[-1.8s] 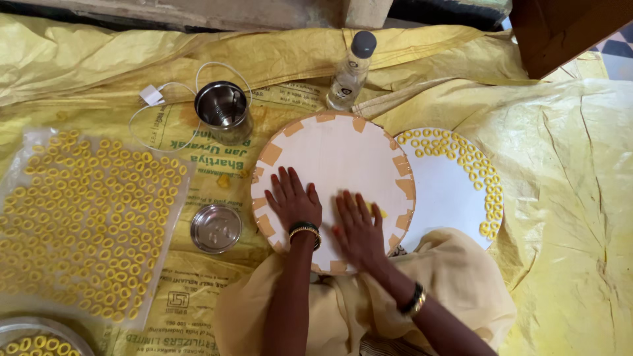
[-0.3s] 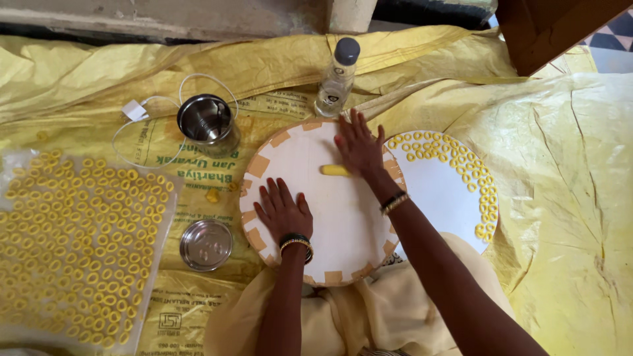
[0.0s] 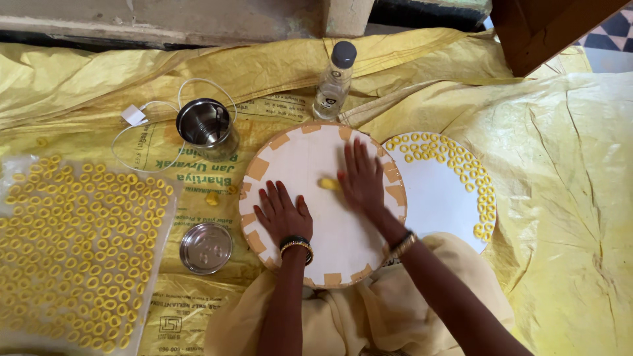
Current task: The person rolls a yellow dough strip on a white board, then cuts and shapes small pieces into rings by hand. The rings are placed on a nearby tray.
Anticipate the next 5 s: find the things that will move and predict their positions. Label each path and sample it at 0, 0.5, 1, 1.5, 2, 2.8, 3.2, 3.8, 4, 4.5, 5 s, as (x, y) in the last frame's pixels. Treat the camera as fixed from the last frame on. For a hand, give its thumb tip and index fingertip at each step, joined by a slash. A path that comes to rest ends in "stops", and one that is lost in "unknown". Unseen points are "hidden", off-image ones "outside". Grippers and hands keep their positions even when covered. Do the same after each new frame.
yellow dough strip: (342, 185) (344, 198) (342, 188) (348, 190) (352, 201) (355, 179) (360, 219) (353, 182) (355, 206) (354, 184) (356, 204)
right hand: (339, 172)/(349, 143) (343, 193)/(351, 163) (338, 186)/(344, 155) (322, 178)/(348, 154) (322, 215)/(321, 184) (305, 168)/(306, 142) (327, 253)/(322, 223) (319, 160)/(332, 131) (322, 216)/(337, 183) (330, 165)/(334, 137) (336, 209)/(345, 178)

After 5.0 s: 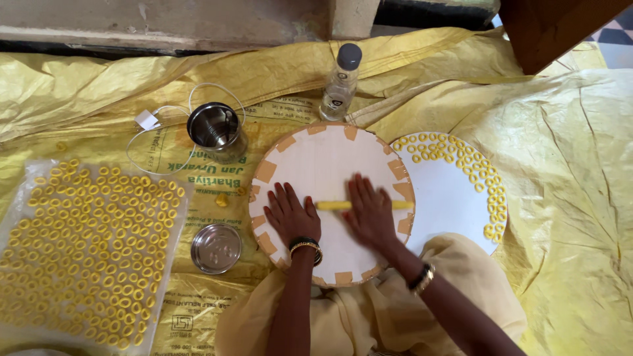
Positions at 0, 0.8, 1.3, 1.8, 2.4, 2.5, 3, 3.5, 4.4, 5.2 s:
yellow dough strip: (364, 205) (363, 185) (365, 208) (366, 180) (353, 201) (357, 199) (359, 175) (361, 217) (349, 184) (358, 198)
right hand: (344, 210)/(353, 178) (344, 178)/(341, 151) (335, 206)/(335, 196) (381, 175)/(379, 160) (324, 225)/(322, 201) (323, 220)/(324, 194) (331, 163)/(346, 135) (328, 227)/(334, 197) (324, 197)/(331, 167) (335, 230)/(334, 199)

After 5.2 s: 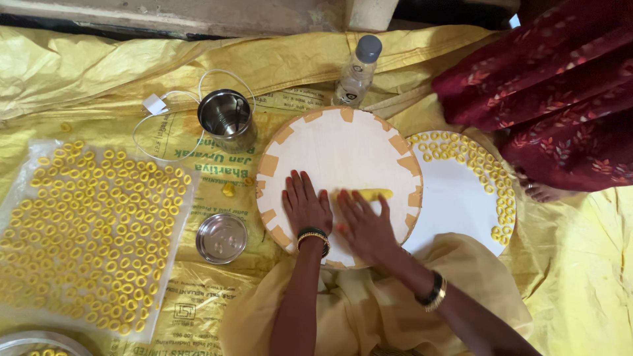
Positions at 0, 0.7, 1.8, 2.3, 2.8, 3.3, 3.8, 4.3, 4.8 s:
yellow dough strip: (364, 195) (363, 198) (364, 201) (366, 168) (373, 211) (370, 174) (371, 204) (371, 189) (367, 185)
left hand: (323, 190)/(301, 171) (323, 191)/(301, 172) (327, 210)/(308, 179) (340, 229)/(309, 176) (329, 229)/(306, 175) stops
right hand: (340, 225)/(340, 195) (343, 223)/(354, 190) (350, 222)/(357, 199) (326, 138)/(337, 112) (336, 238)/(337, 207) (324, 156)/(332, 129) (338, 223)/(336, 193) (336, 183)/(345, 154) (344, 176)/(341, 149)

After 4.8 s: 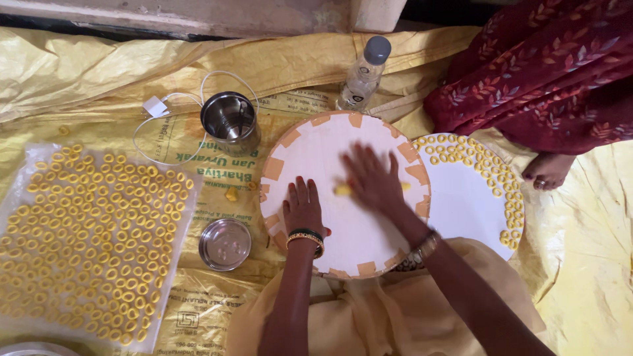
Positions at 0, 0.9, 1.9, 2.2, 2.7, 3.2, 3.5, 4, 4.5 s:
yellow dough strip: (372, 188) (368, 186) (372, 203) (375, 202) (377, 192) (337, 195) (337, 193) (360, 192) (367, 170)
short thick yellow dough piece: hidden hidden hidden hidden hidden (459, 181) (456, 187) (450, 199) (450, 199)
left hand: (329, 234)/(308, 179) (328, 233)/(307, 179) (364, 201)/(360, 185) (363, 200)/(369, 204) (365, 198)/(370, 207) (330, 173)/(348, 182) (330, 175)/(343, 178) (317, 173)/(320, 166) (312, 174)/(311, 169)
right hand: (348, 178)/(345, 152) (362, 171)/(362, 143) (375, 215)/(371, 195) (367, 213)/(363, 198) (378, 198)/(376, 188) (460, 178)/(460, 165) (437, 182)/(442, 169) (362, 204)/(362, 182) (354, 140)/(371, 116)

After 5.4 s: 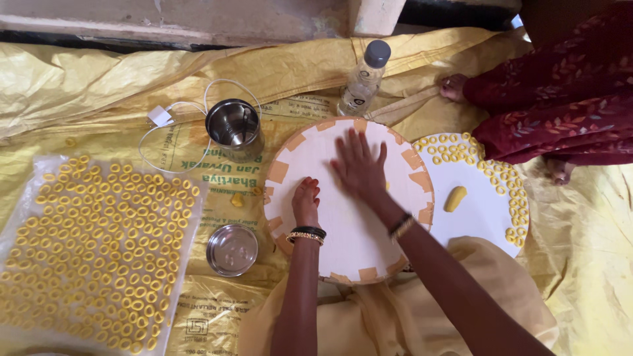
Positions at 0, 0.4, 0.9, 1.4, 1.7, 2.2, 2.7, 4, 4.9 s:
yellow dough strip: (368, 184) (368, 200) (364, 195) (363, 205) (366, 212) (367, 181) (368, 191) (375, 187) (373, 184)
right hand: (332, 160)/(339, 134) (330, 203)/(331, 174) (344, 190)/(341, 161) (346, 212)/(354, 177) (353, 227)/(356, 195) (354, 165)/(361, 134) (360, 181)/(368, 153) (339, 177)/(344, 147) (328, 177)/(328, 149)

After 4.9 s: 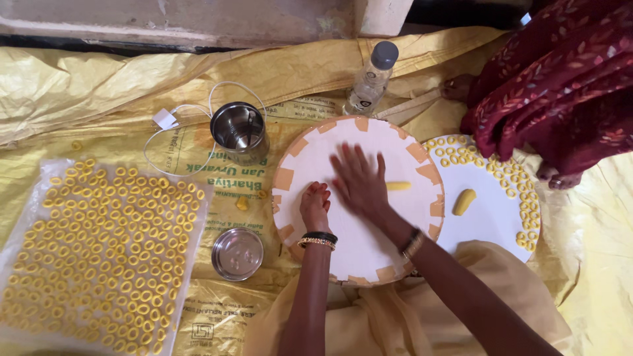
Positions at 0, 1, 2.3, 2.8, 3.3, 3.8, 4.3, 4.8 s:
yellow dough strip: (379, 186) (373, 191) (373, 212) (373, 177) (374, 194) (374, 192) (375, 205) (380, 202)
left hand: (322, 186)/(319, 182) (317, 185)/(313, 179) (312, 190)/(308, 184) (312, 191)/(308, 186) (311, 193)/(305, 186) (312, 190)/(306, 184) (356, 189)/(348, 177) (374, 203)/(375, 204)
right hand: (333, 179)/(334, 151) (353, 192)/(364, 162) (375, 232)/(378, 197) (375, 155)/(380, 125) (380, 188)/(383, 157) (374, 189)/(371, 160) (380, 213)/(380, 199) (381, 207)/(380, 198)

